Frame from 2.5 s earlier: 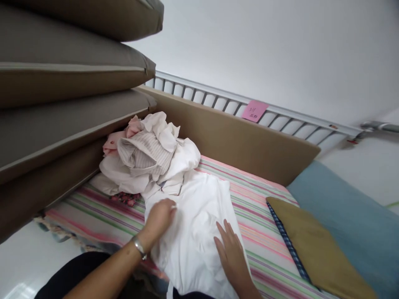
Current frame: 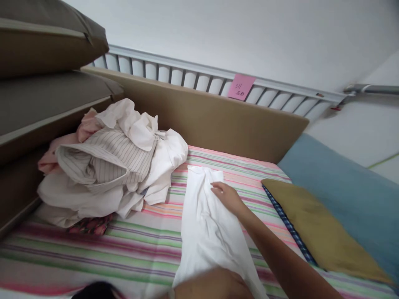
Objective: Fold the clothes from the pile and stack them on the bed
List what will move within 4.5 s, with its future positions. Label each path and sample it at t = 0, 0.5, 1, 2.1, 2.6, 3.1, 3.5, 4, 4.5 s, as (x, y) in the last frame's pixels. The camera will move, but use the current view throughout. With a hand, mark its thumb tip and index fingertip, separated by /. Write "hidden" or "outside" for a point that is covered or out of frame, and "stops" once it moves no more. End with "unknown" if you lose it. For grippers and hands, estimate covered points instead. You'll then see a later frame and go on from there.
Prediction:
white blouse with black collar: (212, 237) (213, 260) (217, 266) (221, 264) (228, 279) outside (215, 229) (217, 239) (216, 251)
left hand: outside (173, 271)/(186, 260) outside/(187, 290) (186, 286)/(212, 265) outside/(209, 292) unknown
right hand: (213, 189)/(211, 185) (235, 238)/(228, 238) (231, 258)/(227, 257) (257, 291)/(241, 281) outside/(252, 292) outside (235, 220)/(227, 222) (244, 235)/(237, 237) (246, 272)/(245, 280)

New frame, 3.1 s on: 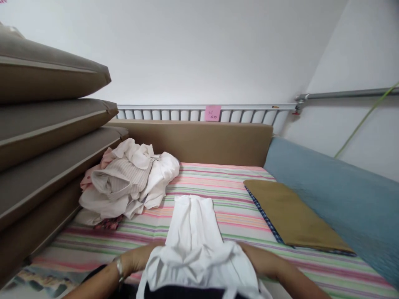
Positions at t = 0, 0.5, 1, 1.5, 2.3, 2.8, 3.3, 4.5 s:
white blouse with black collar: (198, 253) (195, 221) (196, 227) (197, 236) (199, 249) stops
right hand: (230, 264)/(221, 260) (209, 211)/(207, 215) (216, 220)/(214, 225) (219, 250)/(220, 257) unknown

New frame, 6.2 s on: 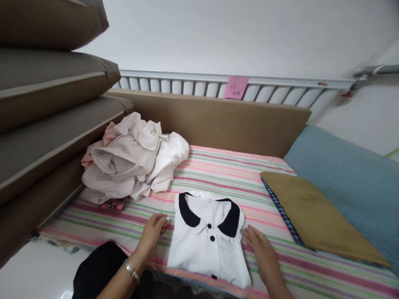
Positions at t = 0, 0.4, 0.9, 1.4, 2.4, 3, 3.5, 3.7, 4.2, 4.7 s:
white blouse with black collar: (209, 241) (207, 236) (216, 245) (223, 240) (220, 241) (223, 245) (222, 242) (221, 242) (214, 237) (239, 221)
left hand: (167, 216)/(166, 216) (184, 245)/(181, 233) (184, 224)/(182, 219) (212, 244)/(219, 242) unknown
right hand: (248, 226)/(245, 223) (234, 241)/(230, 240) (226, 243)/(221, 234) (211, 224)/(211, 217) (216, 231)/(214, 219) (208, 220)/(205, 213) (204, 230)/(203, 220) (206, 231)/(204, 221) (248, 231)/(246, 233) (280, 224)/(271, 215)

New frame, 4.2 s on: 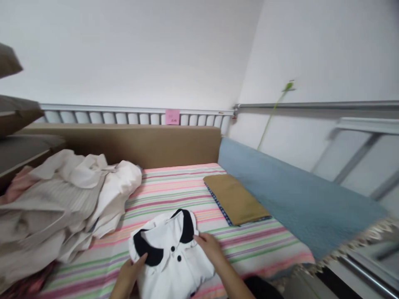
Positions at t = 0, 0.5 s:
white blouse with black collar: (171, 259) (192, 229)
left hand: (150, 252)/(146, 259) (171, 214)/(167, 211)
right hand: (196, 236)/(196, 239) (211, 218)/(206, 213)

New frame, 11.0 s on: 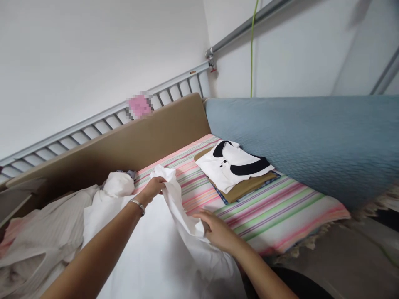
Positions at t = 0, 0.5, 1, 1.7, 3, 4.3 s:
plain white shirt: (153, 249) (151, 244) (150, 242) (148, 239) (151, 236) (162, 248)
left hand: (166, 188)/(169, 186) (159, 179)/(161, 179) (166, 184)/(167, 183) (161, 179)/(164, 180) (181, 186)/(180, 184) (144, 257)/(144, 239)
right hand: (207, 232)/(192, 218) (200, 231)/(207, 236) (183, 220)/(184, 221) (181, 228)/(185, 235) (196, 226)/(194, 221) (195, 232)/(193, 219)

